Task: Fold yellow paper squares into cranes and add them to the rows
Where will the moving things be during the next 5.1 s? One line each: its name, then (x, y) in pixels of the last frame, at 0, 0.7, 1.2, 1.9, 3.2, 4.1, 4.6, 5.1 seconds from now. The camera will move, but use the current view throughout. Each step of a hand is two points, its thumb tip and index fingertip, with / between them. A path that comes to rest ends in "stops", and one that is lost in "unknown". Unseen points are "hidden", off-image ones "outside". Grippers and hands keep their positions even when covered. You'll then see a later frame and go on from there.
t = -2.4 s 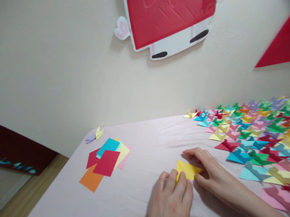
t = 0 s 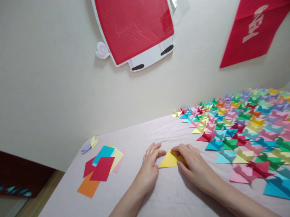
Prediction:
left hand: (153, 172)/(166, 156) (163, 171)/(166, 158) (164, 173)/(168, 166) (175, 181)/(176, 179) (174, 182)/(176, 171) (180, 177)/(180, 168) (179, 176)/(179, 167) (194, 195)/(178, 166)
right hand: (182, 161)/(173, 156) (178, 165)/(172, 154) (182, 167)/(175, 167) (182, 162)/(181, 166) (174, 155)/(174, 159) (177, 152)/(177, 157) (177, 151)/(176, 156) (180, 157)/(174, 156)

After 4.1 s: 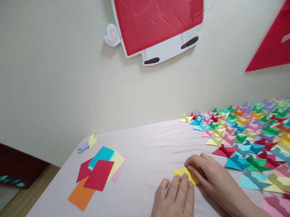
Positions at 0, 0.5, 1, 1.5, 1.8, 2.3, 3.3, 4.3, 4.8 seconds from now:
left hand: (190, 196)/(190, 184) (190, 196)/(190, 183) outside/(189, 182) (191, 200)/(188, 185) (190, 198)/(188, 186) (184, 195)/(189, 186) (190, 200)/(186, 187) (174, 188)/(183, 175) (179, 184)/(182, 166)
right hand: (189, 165)/(188, 171) (190, 165)/(187, 169) (194, 172)/(185, 170) (194, 178)/(185, 171) (192, 178)/(184, 169) (196, 179)/(185, 170) (203, 179)/(191, 166) (207, 186)/(187, 161) (195, 182)/(186, 161)

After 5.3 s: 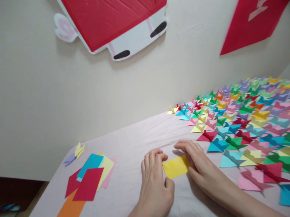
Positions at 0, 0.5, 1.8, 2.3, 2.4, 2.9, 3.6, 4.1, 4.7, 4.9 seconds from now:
yellow paper square: (176, 166) (177, 167) (175, 169) (179, 173) (180, 170) (180, 167) (174, 162) stops
left hand: (163, 181)/(169, 162) (167, 179)/(171, 164) (170, 178)/(172, 171) (173, 187)/(179, 161) (171, 185)/(178, 158) (165, 179)/(172, 174) (163, 168)/(165, 162) (171, 183)/(177, 170) (174, 182)/(175, 168) (173, 183)/(176, 168)
right hand: (193, 168)/(175, 150) (193, 172)/(175, 155) (186, 166)/(174, 153) (183, 161)/(181, 170) (184, 158)/(181, 167) (185, 162)/(180, 164) (177, 156)/(181, 162) (177, 159)/(176, 162) (177, 155)/(176, 160) (176, 155)/(177, 160)

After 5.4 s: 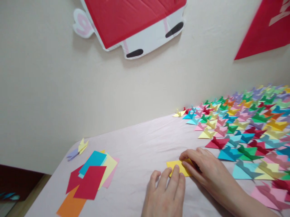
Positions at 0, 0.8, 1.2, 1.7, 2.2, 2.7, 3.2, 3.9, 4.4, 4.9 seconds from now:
yellow paper square: (180, 168) (181, 167) (181, 168) (185, 168) (184, 169) (183, 169) (181, 169) (182, 169) (182, 170) (188, 162)
left hand: (202, 216)/(182, 175) (205, 215)/(183, 175) outside/(182, 178) (179, 178)/(180, 173) (175, 180)/(178, 168) (168, 183)/(175, 163) (170, 184)/(175, 162) (176, 181)/(178, 166) (176, 176)/(179, 168) (183, 177)/(183, 168)
right hand: (184, 161)/(182, 164) (185, 170)/(178, 159) (197, 175)/(180, 158) (189, 169)/(181, 163) (189, 169)/(181, 163) (189, 170)/(181, 163) (194, 174)/(180, 162) (193, 173)/(182, 164) (185, 169)/(178, 164) (190, 159)/(189, 165)

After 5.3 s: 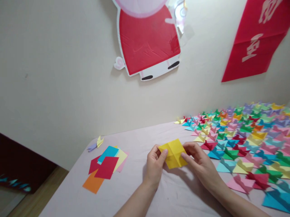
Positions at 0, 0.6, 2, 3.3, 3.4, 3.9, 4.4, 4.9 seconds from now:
yellow paper square: (173, 154) (174, 150) (174, 155) (174, 152) (175, 148) (174, 146) (178, 152) (179, 154)
left hand: (169, 149)/(165, 151) (175, 156)/(159, 137) (177, 155)/(175, 151) (169, 150)/(168, 152) (169, 150)/(168, 153) (172, 153)/(173, 157) (173, 155)/(175, 158) (174, 156)/(177, 157)
right hand: (182, 153)/(181, 150) (181, 154)/(177, 149) (179, 153)/(178, 156) (181, 153)/(185, 158) (182, 152)/(187, 156) (179, 158)/(176, 159) (180, 155)/(175, 152) (179, 154)/(178, 155)

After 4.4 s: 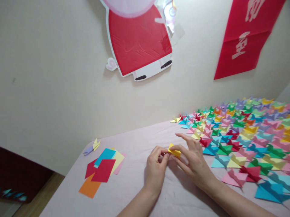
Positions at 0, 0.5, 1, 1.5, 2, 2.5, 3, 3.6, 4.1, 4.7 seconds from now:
yellow paper square: (174, 151) (175, 153) (174, 157) (173, 160) (170, 153) (174, 165) (170, 166) (172, 166) (171, 165) (172, 167)
left hand: (169, 154)/(171, 157) (170, 156)/(173, 156) (169, 153)/(170, 157) (172, 154)/(172, 157) (173, 155)/(174, 159) (173, 168)/(170, 175) (167, 172)/(169, 164) (168, 185)/(170, 177) (168, 185)/(171, 170) (172, 187)/(171, 176)
right hand: (175, 154)/(171, 151) (174, 152)/(173, 154) (174, 152)/(176, 154) (173, 153)/(176, 159) (173, 153)/(174, 156) (173, 154)/(175, 161) (173, 160)/(172, 162) (177, 160)/(172, 161) (175, 169)/(173, 172) (171, 164)/(175, 169)

